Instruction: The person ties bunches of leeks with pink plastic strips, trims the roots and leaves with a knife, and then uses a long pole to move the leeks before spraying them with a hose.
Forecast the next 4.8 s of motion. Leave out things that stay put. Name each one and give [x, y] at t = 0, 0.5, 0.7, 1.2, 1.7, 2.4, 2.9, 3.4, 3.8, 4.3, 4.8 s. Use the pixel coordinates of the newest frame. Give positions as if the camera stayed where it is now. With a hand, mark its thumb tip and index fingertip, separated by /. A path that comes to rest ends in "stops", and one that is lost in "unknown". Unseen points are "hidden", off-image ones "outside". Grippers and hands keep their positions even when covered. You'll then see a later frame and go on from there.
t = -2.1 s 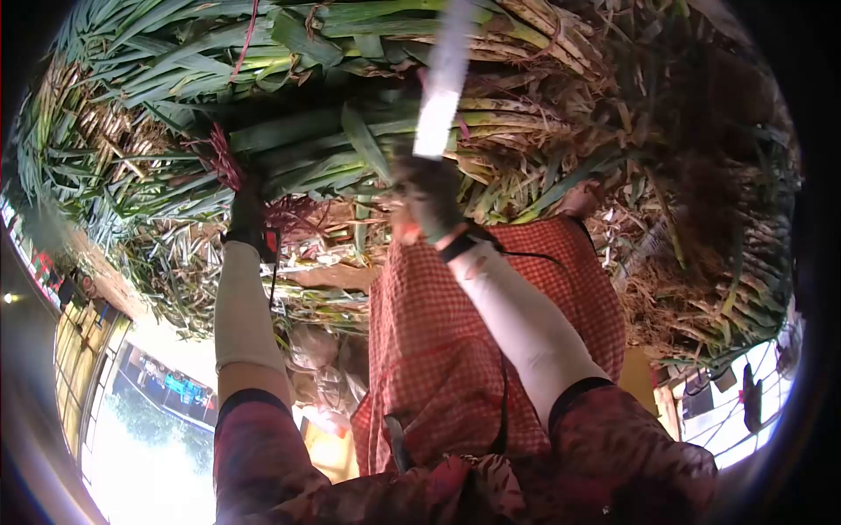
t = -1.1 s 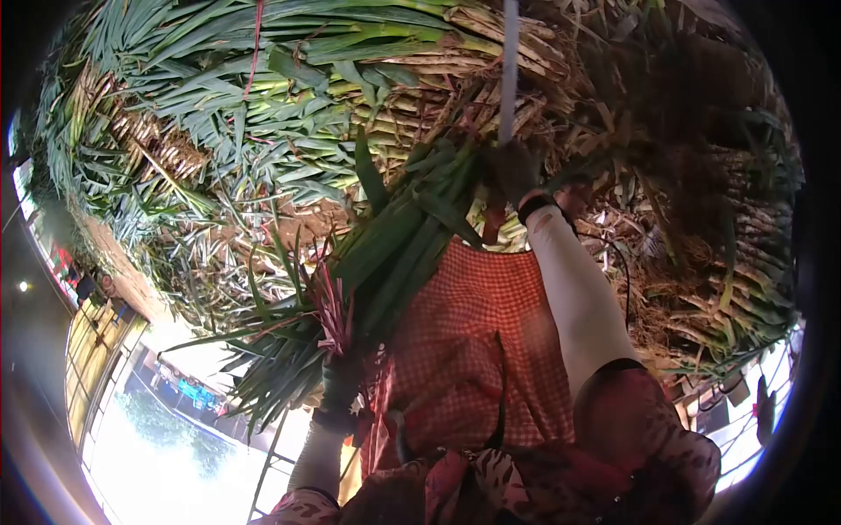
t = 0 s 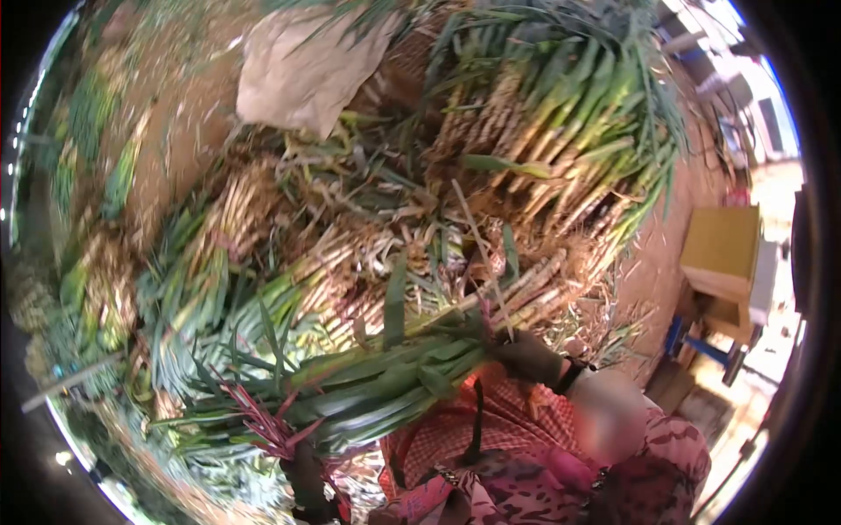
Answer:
long knife with orange handle: [491, 281] [652, 293] [672, 256] [646, 197] [635, 260] [628, 246] [614, 297] [709, 187] [707, 167] [674, 125] [675, 111]
bunch of pink plastic strips: [276, 433] [627, 34] [713, 47] [643, 115] [631, 143] [612, 159] [615, 129] [648, 2] [680, 71] [656, 70] [649, 61]
bundle of leeks: [394, 374] [576, 172] [642, 112] [622, 149] [622, 159] stops
left hand: [303, 441]/[298, 434] [639, 68]/[622, 41] [714, 60]/[707, 50] [644, 150]/[641, 139] [627, 167]/[629, 157] [611, 198]/[608, 184] [616, 160]/[609, 163] outside [674, 78]/[673, 79] [650, 81]/[645, 75] [647, 76]/[646, 73]
right hand: [495, 354]/[493, 347] [641, 305]/[640, 298] [673, 248]/[667, 240] [634, 199]/[628, 202] [626, 281]/[625, 276] [622, 251]/[621, 245] [610, 321]/[608, 315] [701, 200]/[698, 194] [709, 179]/[700, 175] [672, 132]/[667, 132] [669, 124]/[664, 126]

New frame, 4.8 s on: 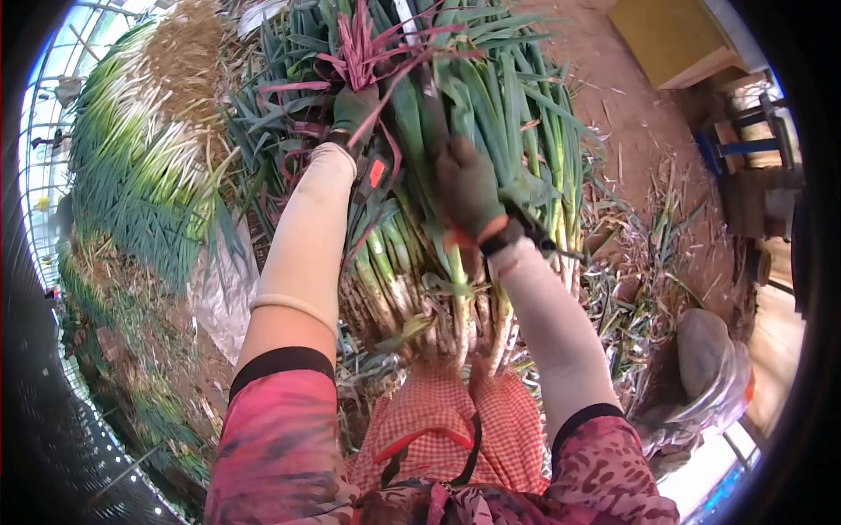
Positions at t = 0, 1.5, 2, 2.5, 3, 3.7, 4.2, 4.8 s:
long knife with orange handle: [434, 112] [460, 155] [468, 201] [563, 312] [388, 440] [383, 445] [368, 425] [385, 470]
bunch of pink plastic strips: [355, 66] [351, 149] [355, 300] [388, 493] [438, 504] [428, 498] [378, 490] [411, 504]
bundle of leeks: [453, 157] [441, 181] [456, 222] [361, 213] stops
bundle of leeks: hidden hidden hidden [377, 467] [377, 467] [377, 467] [375, 461] [409, 483]
left hand: [376, 87]/[374, 80] [388, 164]/[386, 159] [369, 318]/[358, 306] [392, 502]/[396, 505] [438, 509]/[439, 508] [427, 499]/[424, 496] [376, 487]/[380, 485] [414, 502]/[417, 499]
right hand: [443, 156]/[444, 160] [427, 173]/[447, 160] [452, 177]/[447, 170] [550, 317]/[551, 309] [410, 456]/[412, 454] [394, 452]/[394, 447] [367, 428]/[370, 428] [399, 482]/[402, 475]

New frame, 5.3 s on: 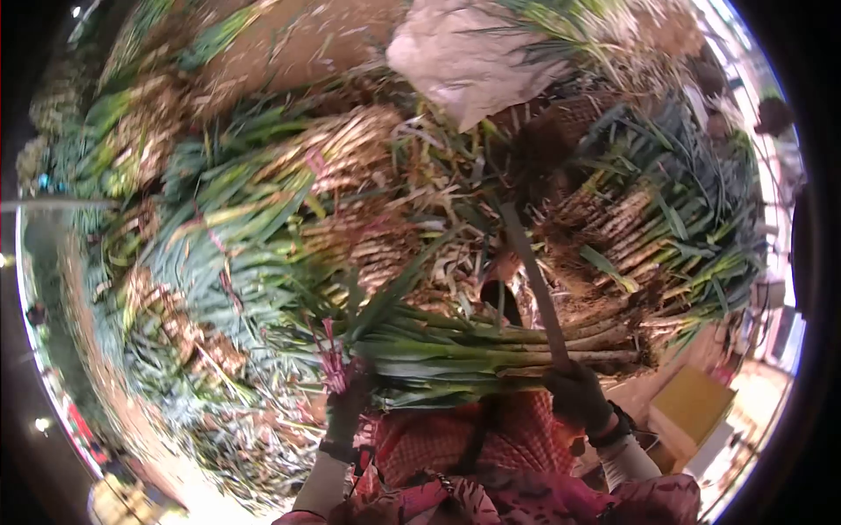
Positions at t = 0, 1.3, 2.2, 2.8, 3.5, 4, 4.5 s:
long knife with orange handle: [543, 299] [652, 150] [646, 136] [612, 185] [591, 188] [570, 197] [416, 131]
bunch of pink plastic strips: [336, 370] [693, 108] [666, 103] [628, 61] [620, 129] [595, 146] [616, 123]
bundle of leeks: [447, 357] [656, 124] [630, 127] [620, 140] stops
left hand: [356, 383]/[362, 385] [689, 110]/[681, 106] [661, 110]/[656, 111] [632, 52]/[634, 51] [616, 136]/[613, 135] [591, 144]/[590, 141] [623, 125]/[622, 124]
right hand: [550, 377]/[552, 376] [641, 138]/[636, 138] [642, 136]/[639, 139] [607, 191]/[604, 192] [588, 191]/[583, 194] [566, 187]/[560, 187] [410, 105]/[406, 107]

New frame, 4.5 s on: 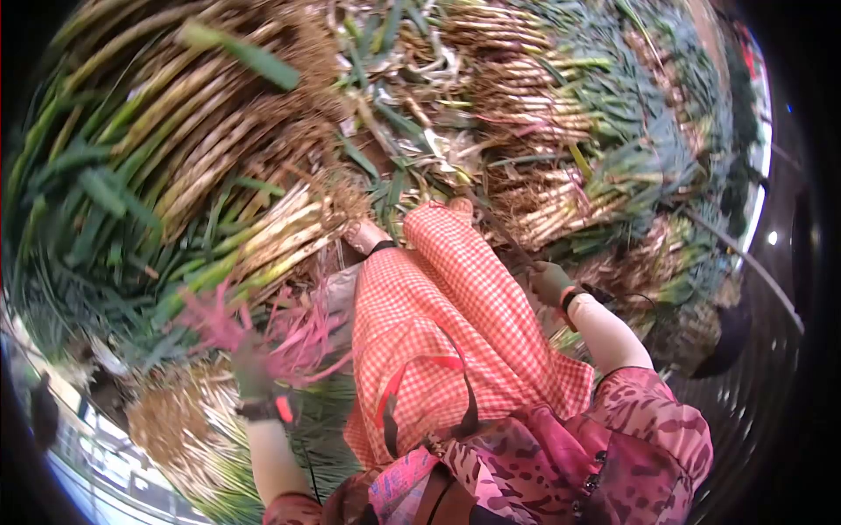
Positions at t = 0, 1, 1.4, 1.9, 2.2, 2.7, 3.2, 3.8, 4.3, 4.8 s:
long knife with orange handle: [513, 247] [663, 210] [673, 183] [660, 172] [661, 178] [671, 192] [672, 213] [133, 262] [339, 220] [256, 217]
bunch of pink plastic strips: [269, 335] [591, 197] [576, 196] [572, 192] [568, 190] [503, 205] [501, 273] [231, 294] [245, 286] [259, 258]
bundle of leeks with a yellowed leaf: [605, 210] [605, 210] [613, 187] [608, 184] [617, 185] [591, 190] [448, 141] [163, 284] [183, 272] [185, 255]
left hand: [260, 338]/[259, 337] [587, 218]/[582, 207] [591, 220]/[584, 228] [588, 211]/[588, 214] [585, 201]/[588, 206] [530, 233]/[527, 235] [485, 257]/[493, 260] [241, 288]/[240, 281] [229, 279]/[233, 278] [254, 257]/[256, 255]
right hand: [526, 277]/[525, 273] [653, 222]/[650, 220] [667, 186]/[667, 182] [655, 178]/[658, 176] [655, 183]/[653, 183] [661, 205]/[658, 193] [627, 252]/[614, 213] [161, 282]/[161, 275] [381, 259]/[386, 256] [268, 224]/[275, 218]

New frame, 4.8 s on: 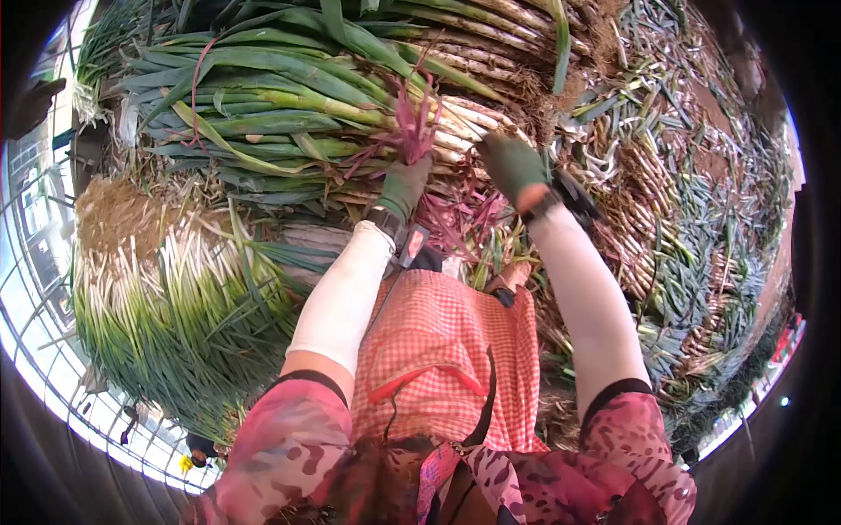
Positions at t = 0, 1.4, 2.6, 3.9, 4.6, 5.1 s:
long knife with orange handle: [486, 138] [561, 192] hidden [649, 336] [646, 328] [652, 334]
bunch of pink plastic strips: [427, 164] [400, 166] [208, 113] [676, 224] [638, 248] [657, 276]
bundle of leeks: [643, 266] [643, 266] [643, 266] [643, 266] [647, 278] [666, 296]
left hand: [429, 160]/[423, 160] [385, 152]/[386, 156] [226, 138]/[221, 118] [665, 246]/[667, 234] [639, 265]/[636, 263] [654, 293]/[656, 287]
right hand: [493, 151]/[495, 153] [571, 212]/[569, 206] [290, 134]/[298, 129] [637, 350]/[637, 346] [639, 332]/[635, 331] [644, 338]/[640, 336]

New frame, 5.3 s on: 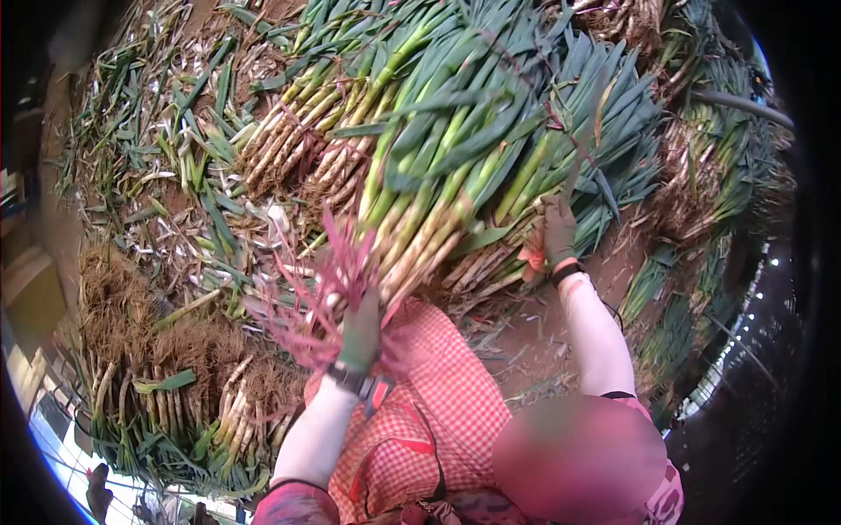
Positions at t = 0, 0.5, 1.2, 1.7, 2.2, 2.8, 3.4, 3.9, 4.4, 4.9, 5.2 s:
long knife with orange handle: [570, 180] [378, 191] [137, 489] [183, 459] [209, 440] [211, 438] [204, 438] [200, 443] [205, 435] [209, 429] [206, 425]
bunch of pink plastic strips: [335, 295] [286, 450] [291, 500] [247, 505] [242, 473] [227, 432] [223, 445] [237, 426] [230, 453] [231, 431] [252, 452]
bundle of leeks: [440, 164] [347, 305] [233, 504] [207, 519] [205, 464] [209, 454] stops
left hand: [375, 293]/[381, 296] [318, 453]/[323, 452] [309, 506]/[310, 498] [234, 503]/[240, 501] [232, 477]/[235, 470] [218, 436]/[218, 427] [215, 448]/[218, 440] [227, 431]/[230, 426] [230, 458]/[221, 448] [227, 438]/[224, 429] [255, 467]/[253, 460]
right hand: [547, 200]/[541, 195] [382, 217]/[395, 209] [166, 497]/[161, 481] outside [233, 455]/[236, 450] [224, 448]/[224, 445] [210, 446]/[209, 441] [223, 458]/[225, 454] [230, 435]/[230, 429] [219, 435]/[220, 432] [211, 426]/[211, 422]

